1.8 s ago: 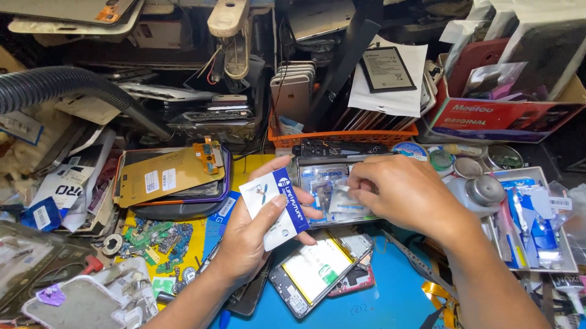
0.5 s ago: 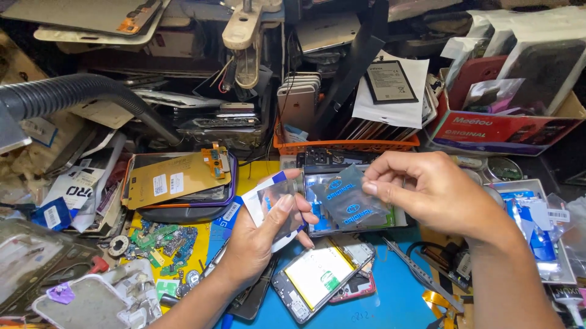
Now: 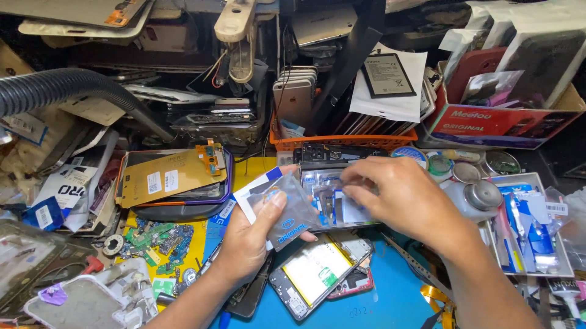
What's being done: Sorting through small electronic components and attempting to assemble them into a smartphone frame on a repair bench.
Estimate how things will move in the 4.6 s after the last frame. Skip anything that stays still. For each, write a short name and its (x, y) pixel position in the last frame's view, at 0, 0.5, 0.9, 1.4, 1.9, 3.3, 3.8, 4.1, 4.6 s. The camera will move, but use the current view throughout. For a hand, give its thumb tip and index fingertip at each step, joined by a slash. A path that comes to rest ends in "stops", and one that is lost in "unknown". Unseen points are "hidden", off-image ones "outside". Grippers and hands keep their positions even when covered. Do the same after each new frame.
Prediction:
stack of small parts packets: (273, 208) (273, 210) (276, 210) (276, 207) (274, 205) (273, 205) (264, 200) (270, 202) (263, 202)
gray antistatic packet with blue print: (288, 216) (283, 217) (277, 210) hidden hidden hidden hidden hidden hidden
light blue parts packet: (355, 208) (361, 198) (313, 203) (294, 208) (293, 208) (278, 191) hidden hidden hidden
green and white flex cable packet: hidden (374, 216) (373, 212) (373, 206) (353, 195) (283, 218) (274, 212) (279, 209) (269, 211)
dark blue and white parts packet: hidden hidden hidden hidden hidden hidden (351, 186) (318, 190) (299, 189)
silver ORIGINAL packet with white labels: hidden hidden hidden hidden hidden hidden (351, 158) (335, 159) (310, 179)
left hand: (283, 200)/(294, 169) (286, 201)/(296, 171) (295, 216)/(299, 176) (298, 208)/(302, 178) (297, 208)/(297, 175) (296, 213)/(299, 174) (293, 206)/(293, 170) (299, 213)/(295, 171) (294, 207)/(289, 184)
right hand: (348, 196)/(343, 186) (365, 185)/(364, 186) (330, 199)/(325, 193) (377, 199)/(374, 186) (371, 184)/(359, 177) (355, 200)/(361, 200) (363, 166)/(359, 166) (345, 169)/(341, 169) (324, 189)/(324, 186)

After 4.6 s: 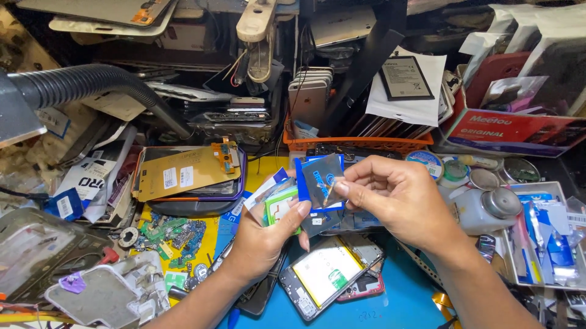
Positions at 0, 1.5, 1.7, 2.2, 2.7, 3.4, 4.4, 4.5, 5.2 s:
stack of small parts packets: (277, 201) (275, 202) (276, 202) (282, 205) (280, 200) (279, 199) (274, 205) (283, 207) (376, 204)
green and white flex cable packet: (283, 210) (281, 211) (282, 211) (288, 214) (286, 207) (282, 207) (272, 202) (275, 205) hidden
dark blue and white parts packet: (313, 189) (333, 185) (333, 185) (318, 193) (331, 177) (333, 174) (310, 211) (309, 220) hidden
silver ORIGINAL packet with white labels: (324, 180) (343, 162) (344, 163) (330, 174) (345, 163) (347, 161) (314, 196) (309, 198) (428, 129)
left hand: (308, 207)/(303, 184) (296, 194)/(310, 172) (297, 195)/(309, 176) (308, 208)/(309, 185) (311, 212)/(308, 176) (309, 207)/(306, 179) (285, 202)/(311, 178) (301, 212)/(320, 192) (346, 218)/(364, 195)
right hand: (338, 191)/(338, 187) (356, 174)/(359, 167) (357, 176)/(360, 168) (342, 189)/(349, 174) (350, 177)/(361, 163) (355, 173)/(363, 156) (327, 206)/(329, 196) (323, 210)/(321, 199) (443, 131)/(442, 102)

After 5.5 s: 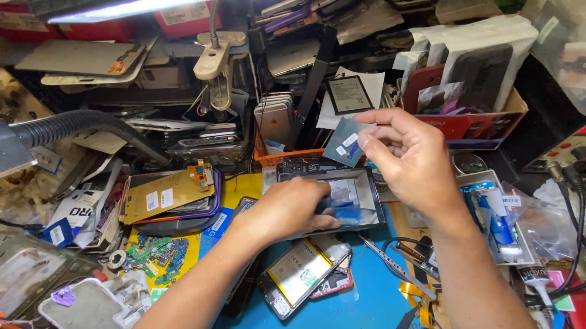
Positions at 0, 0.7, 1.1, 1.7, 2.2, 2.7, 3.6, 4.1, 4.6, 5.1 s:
stack of small parts packets: (342, 212) (317, 217) stops
silver ORIGINAL packet with white labels: (349, 143) (299, 189) (287, 200) (281, 211) (280, 211) (293, 209) (305, 225) (304, 226) (300, 232) (297, 231)
left hand: (337, 227)/(322, 202) (299, 199)/(300, 201) (287, 211)/(287, 216) (284, 230)/(283, 192) (282, 228)/(276, 199) (281, 221)/(278, 225) (284, 228)/(299, 219) (287, 241)/(300, 210) (298, 255)/(296, 212) (296, 250)/(296, 213)
right hand: (361, 138)/(356, 121) (310, 189)/(308, 175) (293, 201)/(289, 194) (286, 210)/(287, 219) (281, 211)/(281, 214) (341, 208)/(334, 201) (340, 234)/(341, 202) (318, 231)/(329, 214) (320, 232)/(329, 230) (318, 242)/(326, 237)

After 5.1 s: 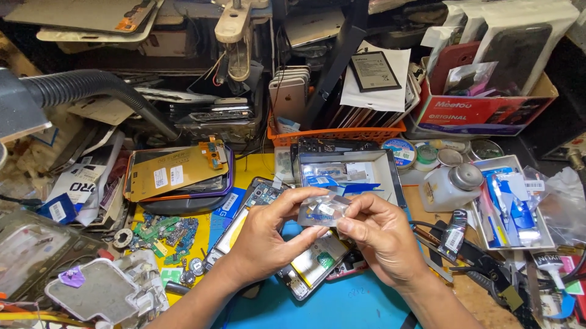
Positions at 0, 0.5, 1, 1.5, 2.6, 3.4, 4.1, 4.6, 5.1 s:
silver ORIGINAL packet with white labels: (322, 211) (325, 218) (329, 267) (327, 259) (342, 258) (340, 262) (333, 260) (336, 270) (336, 280)
left hand: (324, 231)/(325, 192) (322, 230)/(331, 197) (356, 291)/(367, 259) (354, 281)/(360, 255) (335, 238)/(353, 237) (341, 244)/(350, 246) (356, 272)/(354, 243) (351, 290)/(366, 241) (353, 299)/(371, 242)
right hand: (342, 223)/(349, 218) (346, 229)/(352, 227) (353, 267)/(341, 261) (350, 269)/(344, 256) (350, 288)/(347, 266) (344, 285)/(346, 269) (365, 273)/(347, 256) stops

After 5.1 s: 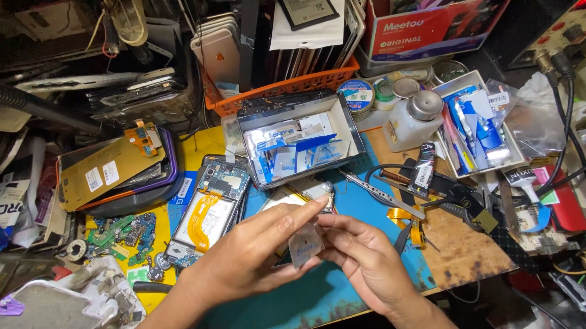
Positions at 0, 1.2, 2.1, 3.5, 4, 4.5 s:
silver ORIGINAL packet with white labels: (306, 244) (350, 148) (326, 154) hidden (315, 172) (328, 274)
black parts box: (301, 142) (302, 140) (295, 143) (280, 148) stops
white box of parts packets: (474, 124) (474, 124) (474, 124) (474, 130) (518, 111) (341, 130)
left hand: (312, 263)/(319, 201) (280, 193)/(273, 177) (279, 191)/(231, 116) (311, 156)/(309, 153) (292, 164)/(291, 169) (280, 192)/(243, 135)
right hand: (333, 234)/(319, 220) (376, 154)/(367, 141) (441, 163)/(504, 96) (457, 167)/(499, 110) (495, 155)/(570, 89) (372, 183)/(348, 85)

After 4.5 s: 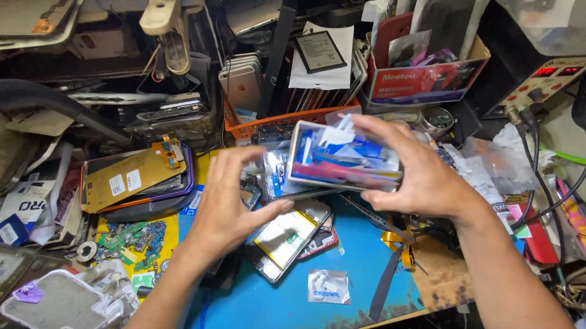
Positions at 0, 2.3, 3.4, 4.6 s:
open smartphone frame with yellow-edged battery: (287, 239) (287, 239) (293, 226) (284, 242)
metal tweezers: (375, 219) (375, 219) (372, 183) (296, 189)
left hand: (290, 207)/(263, 154) (448, 213)/(408, 176) (289, 216)/(288, 205) (285, 222)/(295, 210)
right hand: (370, 204)/(354, 121) (418, 47)/(427, 26) (366, 186)/(361, 176) (303, 209)/(305, 203)

